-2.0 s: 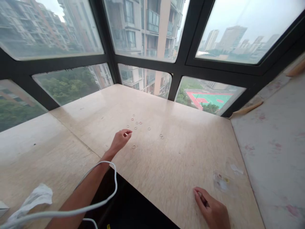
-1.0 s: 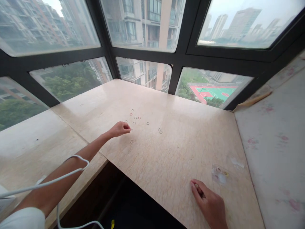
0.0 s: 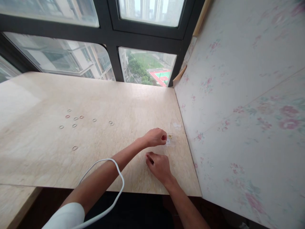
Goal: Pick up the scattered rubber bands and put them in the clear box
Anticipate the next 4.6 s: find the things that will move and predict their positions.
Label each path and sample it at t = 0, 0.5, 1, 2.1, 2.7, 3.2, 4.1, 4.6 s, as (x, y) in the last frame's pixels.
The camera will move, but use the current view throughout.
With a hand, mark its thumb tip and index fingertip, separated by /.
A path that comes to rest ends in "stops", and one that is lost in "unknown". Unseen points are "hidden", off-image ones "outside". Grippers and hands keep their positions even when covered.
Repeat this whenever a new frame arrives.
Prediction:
red rubber band: (81, 117) (81, 117) (81, 117) (81, 117) (81, 119) (90, 120) (165, 139) (167, 143)
left hand: (163, 141)/(164, 143) (163, 141)/(164, 143) (160, 139)/(164, 138) (119, 141)/(124, 142) (119, 143)/(116, 146) (119, 141)/(120, 144) (121, 138)/(124, 138) (120, 137)/(123, 138)
right hand: (148, 157)/(146, 157) (148, 157)/(147, 157) (149, 157)/(146, 158) (104, 126)/(107, 127) (77, 120)/(81, 121) (87, 120)/(90, 120) (163, 138)/(165, 141) (166, 141)/(166, 146)

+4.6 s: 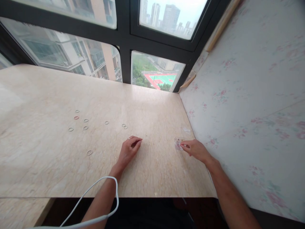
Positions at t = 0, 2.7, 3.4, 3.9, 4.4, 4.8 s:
red rubber band: (76, 118) (76, 121) (121, 122) (178, 139) (180, 143) (182, 144)
left hand: (140, 141)/(143, 142) (76, 123)/(73, 125) (121, 123)/(120, 124) (177, 139)/(177, 140) (180, 143)/(180, 146) (182, 143)/(182, 146)
right hand: (183, 145)/(181, 150) (157, 160)/(156, 159) (159, 158)/(156, 160) (160, 159)/(158, 160) (160, 158)/(160, 161) (160, 158)/(160, 162)

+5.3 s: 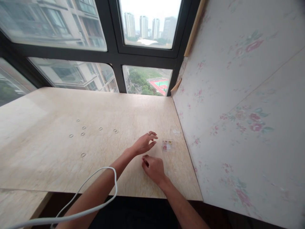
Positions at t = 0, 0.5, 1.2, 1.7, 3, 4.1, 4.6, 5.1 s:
pink rubber band: (117, 132) (117, 132) (117, 135) (125, 130) hidden hidden hidden hidden
dark rubber band: (115, 130) (115, 130) (115, 130) (115, 130) (115, 130) (133, 139) (171, 146) hidden
left hand: (155, 142)/(158, 140) (126, 151)/(130, 150) (120, 153)/(125, 151) (120, 152)/(124, 150) (114, 142)/(116, 139) (131, 140)/(132, 139) (169, 145)/(173, 143) (171, 146)/(176, 141)
right hand: (144, 160)/(143, 161) (141, 158)/(141, 159) (115, 135)/(117, 136) (122, 129)/(124, 131) (168, 160)/(167, 156) stops

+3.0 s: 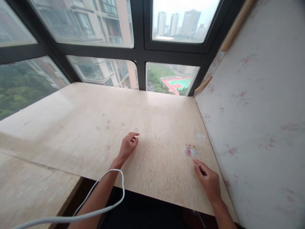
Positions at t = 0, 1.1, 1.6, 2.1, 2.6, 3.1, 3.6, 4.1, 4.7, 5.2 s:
dark rubber band: (137, 129) (155, 137) (196, 150) hidden hidden hidden hidden hidden hidden hidden
brown rubber band: (108, 147) (108, 147) (108, 147) (108, 147) (108, 147) (108, 147) (109, 148) (110, 149) (122, 141) (188, 151)
left hand: (137, 138)/(139, 135) (154, 138)/(155, 137) (195, 149)/(199, 147) (197, 151)/(203, 146) (175, 144)/(179, 143) (147, 146)/(151, 145) stops
right hand: (195, 166)/(192, 161) (194, 165)/(190, 162) (196, 165)/(190, 160) (197, 165)/(191, 161) (198, 164)/(192, 161) (169, 156)/(167, 153) (104, 149)/(106, 146) (108, 149)/(111, 150) (120, 141)/(122, 143) (186, 149)/(188, 152)

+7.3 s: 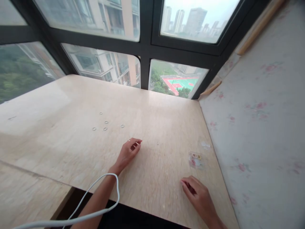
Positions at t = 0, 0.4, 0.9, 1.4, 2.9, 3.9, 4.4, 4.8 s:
gray-green rubber band: (122, 126) (122, 126) (120, 127) (132, 130) (204, 163) hidden hidden hidden
left hand: (139, 145)/(141, 143) (120, 129)/(120, 126) (119, 127)/(119, 129) (131, 130)/(130, 131) (202, 162)/(201, 165) (137, 149)/(139, 146) (134, 151)/(137, 150) (136, 151)/(137, 151)
right hand: (183, 182)/(181, 184) (171, 180)/(169, 180) (175, 178)/(172, 177) (172, 182)/(168, 182) (173, 180)/(171, 183) (160, 162)/(157, 161) (104, 134)/(103, 131) (107, 132)/(109, 133)

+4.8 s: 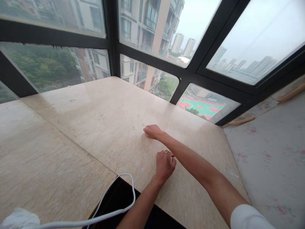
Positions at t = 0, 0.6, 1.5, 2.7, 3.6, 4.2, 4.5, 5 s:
dark green rubber band: (144, 131) (175, 142) (240, 194) hidden hidden hidden hidden hidden
gray-green rubber band: (133, 128) (133, 128) (133, 128) (133, 128) (134, 130) (154, 137) (185, 145) (243, 190)
left hand: (173, 158)/(174, 159) (173, 156)/(175, 156) (175, 156)/(175, 155) (172, 156)/(172, 154) (135, 131)/(134, 132) (155, 138)/(153, 139) (190, 146)/(186, 146) (244, 188)/(246, 191)
right hand: (146, 133)/(146, 134) (176, 142)/(175, 145) (244, 195)/(241, 197) (236, 215)/(229, 211) (236, 215)/(228, 211) (236, 214)/(228, 210) (236, 212)/(229, 209) (239, 210)/(231, 208)

